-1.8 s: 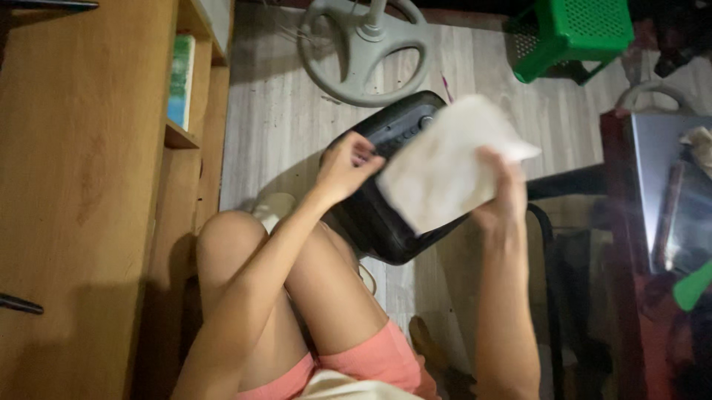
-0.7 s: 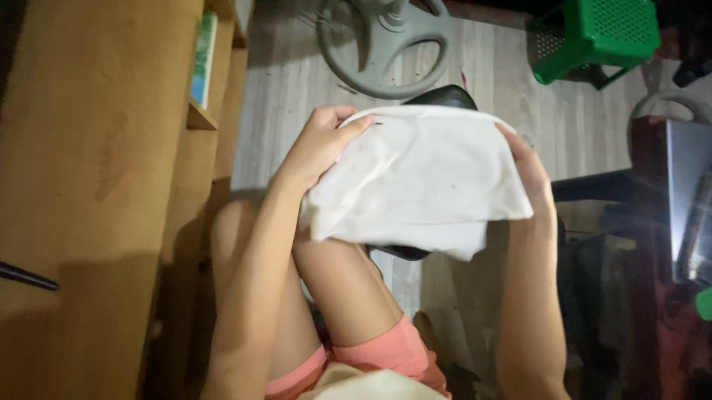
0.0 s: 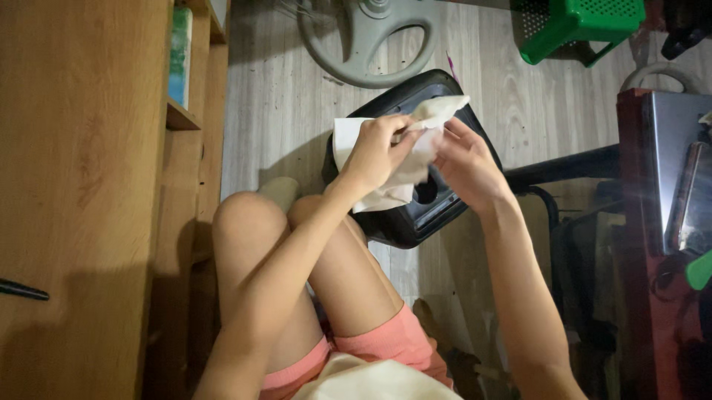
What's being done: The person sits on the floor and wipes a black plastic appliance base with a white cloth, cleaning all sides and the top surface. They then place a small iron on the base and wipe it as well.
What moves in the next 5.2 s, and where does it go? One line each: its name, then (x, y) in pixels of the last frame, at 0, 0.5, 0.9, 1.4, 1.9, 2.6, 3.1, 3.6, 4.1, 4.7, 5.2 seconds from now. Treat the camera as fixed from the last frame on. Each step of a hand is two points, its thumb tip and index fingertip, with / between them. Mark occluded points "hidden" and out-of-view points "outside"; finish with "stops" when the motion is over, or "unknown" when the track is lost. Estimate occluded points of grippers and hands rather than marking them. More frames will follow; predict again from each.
white cloth: (398, 158) (413, 122) (388, 125) (344, 96) (417, 181) (455, 229) (451, 171) (467, 196) (451, 99) (389, 105) (402, 114)
left hand: (419, 132)/(417, 125) (340, 69)/(347, 68) (400, 112)/(371, 72) (307, 57)/(319, 53) (471, 265)/(496, 228) (426, 155)/(409, 165) (481, 131)/(467, 147) (513, 151)/(499, 150) (352, 160)/(341, 143) (343, 164)/(325, 140) (340, 151)/(326, 123)
right hand: (442, 137)/(431, 116) (485, 108)/(483, 106) (435, 96)/(409, 98) (392, 146)/(380, 119) (415, 209)/(427, 187) (520, 199)/(470, 178) (506, 175)/(466, 172) (476, 198)/(471, 180) (424, 122)/(433, 103) (380, 120)/(375, 101) (396, 139)/(405, 106)

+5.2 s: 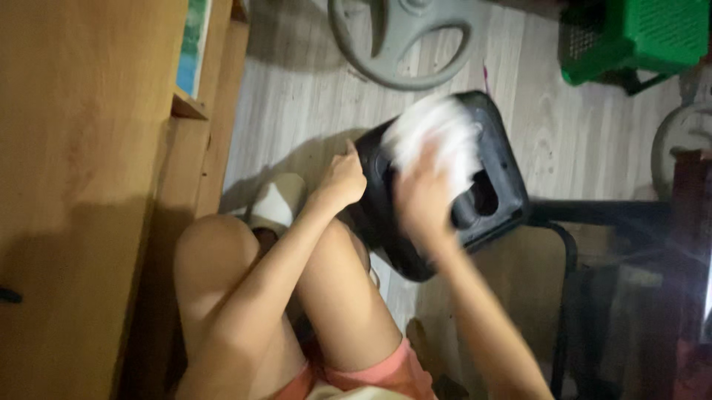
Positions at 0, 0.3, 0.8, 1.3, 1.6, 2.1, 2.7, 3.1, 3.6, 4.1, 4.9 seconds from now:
white cloth: (434, 142) (431, 145) (508, 139) (510, 139) (515, 169) (521, 186) (527, 220) (507, 195) (505, 137) (477, 164) (468, 175)
black plastic speaker: (436, 187) (443, 188) (431, 177) (436, 171) (437, 171) (435, 177) (441, 175) (438, 175) (409, 144) (397, 143) (424, 141)
left hand: (358, 171)/(347, 137) (376, 155)/(368, 122) (431, 147)/(427, 102) (430, 147)/(430, 104) (428, 149)/(429, 108) (432, 155)/(435, 111) (434, 154)/(442, 112) (424, 147)/(425, 107) (387, 129)/(376, 89) (367, 125)/(361, 86) (376, 123)/(370, 96)
right hand: (422, 169)/(439, 134) (421, 160)/(440, 128) (505, 134)/(507, 135) (490, 159)/(500, 137) (486, 192)/(494, 170) (530, 178)/(517, 181) (495, 223)/(525, 212) (480, 218)/(490, 192) (492, 150)/(517, 140) (455, 183)/(477, 169) (452, 198)/(476, 179)

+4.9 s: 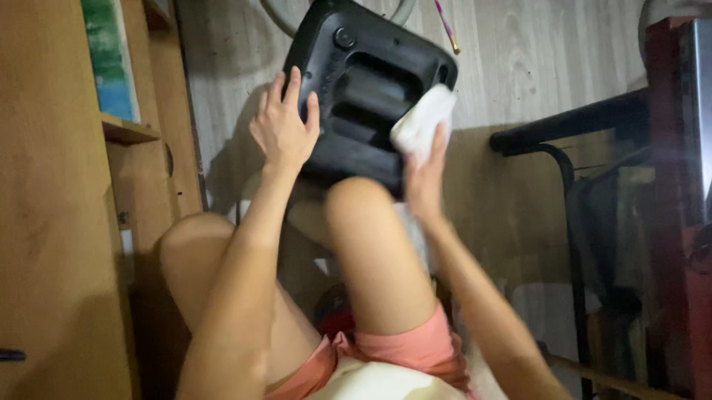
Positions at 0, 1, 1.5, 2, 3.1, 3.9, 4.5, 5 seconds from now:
white cloth: (424, 122) (341, 144) (450, 127) (407, 204) (385, 78) (354, 11) (397, 57) (406, 87)
black plastic speaker: (367, 100) (373, 104) (371, 107) (370, 101) (328, 113) (326, 103) (333, 107) (346, 123)
left hand: (311, 97)/(295, 70) (295, 81)/(297, 104) (345, 127)/(295, 87) (418, 94)/(401, 75) (338, 52)/(320, 78) (323, 49)/(317, 75) (325, 52)/(322, 84) (328, 58)/(323, 88)
right hand: (414, 151)/(434, 123) (300, 179)/(295, 153) (447, 145)/(447, 129) (431, 187)/(413, 181) (369, 98)/(387, 69) (347, 28)/outside (404, 47)/(406, 60) (391, 82)/(392, 67)

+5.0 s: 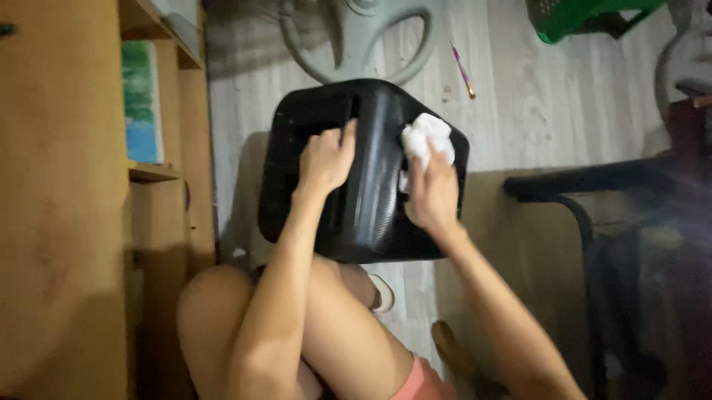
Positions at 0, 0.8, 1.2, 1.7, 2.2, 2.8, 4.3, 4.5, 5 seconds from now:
white cloth: (426, 144) (420, 187) (399, 139) (456, 136) (432, 147) (401, 181) (437, 135) (418, 233) (464, 151)
black plastic speaker: (363, 172) (354, 165) (355, 160) (355, 164) (353, 167) (362, 159) (365, 178) (363, 177) (365, 169)
left hand: (349, 112)/(341, 137) (328, 115)/(326, 137) (331, 115)/(327, 137) (329, 115)/(325, 140) (333, 115)/(330, 139) (331, 117)/(326, 140) (323, 119)/(323, 146) (327, 121)/(326, 147) (324, 115)/(321, 139)
right hand: (411, 140)/(412, 124) (420, 164)/(419, 159) (402, 137)/(404, 126) (434, 172)/(428, 152) (422, 169)/(408, 153) (414, 187)/(410, 169) (410, 131)/(414, 114) (400, 258)/(403, 231) (465, 121)/(457, 118)

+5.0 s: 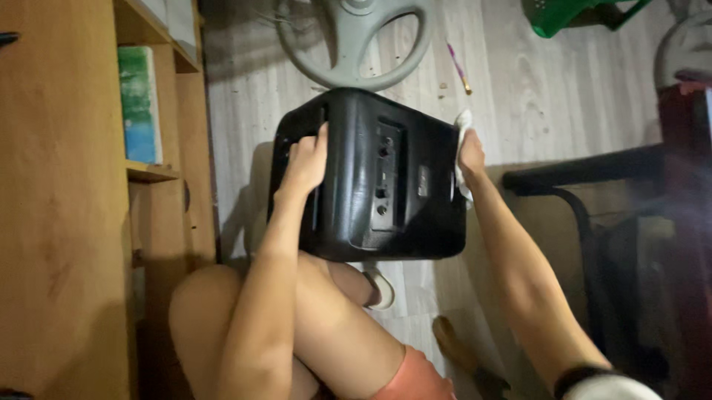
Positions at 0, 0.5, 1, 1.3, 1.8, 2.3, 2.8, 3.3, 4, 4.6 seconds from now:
white cloth: (463, 156) (452, 143) (438, 160) (461, 146) (470, 206) (415, 203) (356, 204) (391, 201) (458, 184) (467, 187)
left hand: (323, 125)/(322, 148) (327, 124)/(325, 149) (321, 126)/(320, 149) (321, 126)/(321, 150) (318, 125)/(317, 151) (314, 126)/(312, 151) (300, 129)/(300, 147) (303, 124)/(304, 148) (309, 125)/(305, 154) (318, 126)/(314, 149)
right hand: (463, 126)/(455, 123) (458, 133)/(448, 127) (402, 183)/(423, 154) (447, 132)/(458, 124) (464, 212)/(464, 207) (416, 231)/(430, 212) (367, 260)/(364, 232) (384, 240)/(396, 215) (452, 198)/(458, 186) (477, 185)/(477, 194)

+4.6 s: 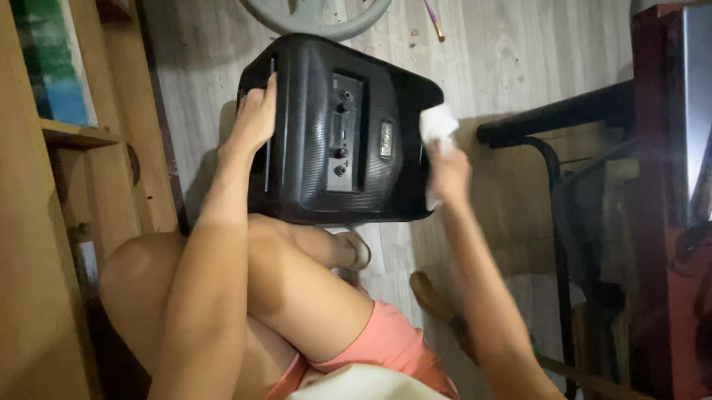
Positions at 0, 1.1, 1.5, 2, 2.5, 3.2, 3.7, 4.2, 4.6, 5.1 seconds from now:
white cloth: (438, 142) (437, 89) (459, 127) (439, 223) (442, 150) (425, 182) (413, 204) (413, 102) (333, 29) (400, 64)
black plastic speaker: (339, 131) (333, 132) (345, 146) (377, 125) (345, 124) (358, 137) (308, 111) (282, 109) (290, 106) (275, 103)
left hand: (274, 77)/(274, 105) (282, 75)/(280, 105) (307, 51)/(305, 92) (438, 139)/(410, 141) (384, 201)/(344, 177) (417, 217)/(396, 166) (330, 146)/(283, 83) (323, 134)/(258, 82) (328, 130)/(270, 81) (330, 125)/(266, 79)
right hand: (448, 139)/(449, 149) (422, 94)/(427, 79) (468, 121)/(442, 120) (467, 190)/(440, 185) (452, 131)/(433, 131) (380, 216)/(359, 211) (429, 185)/(413, 180) (412, 97)/(415, 92) (353, 68)/(354, 55) (390, 72)/(393, 60)

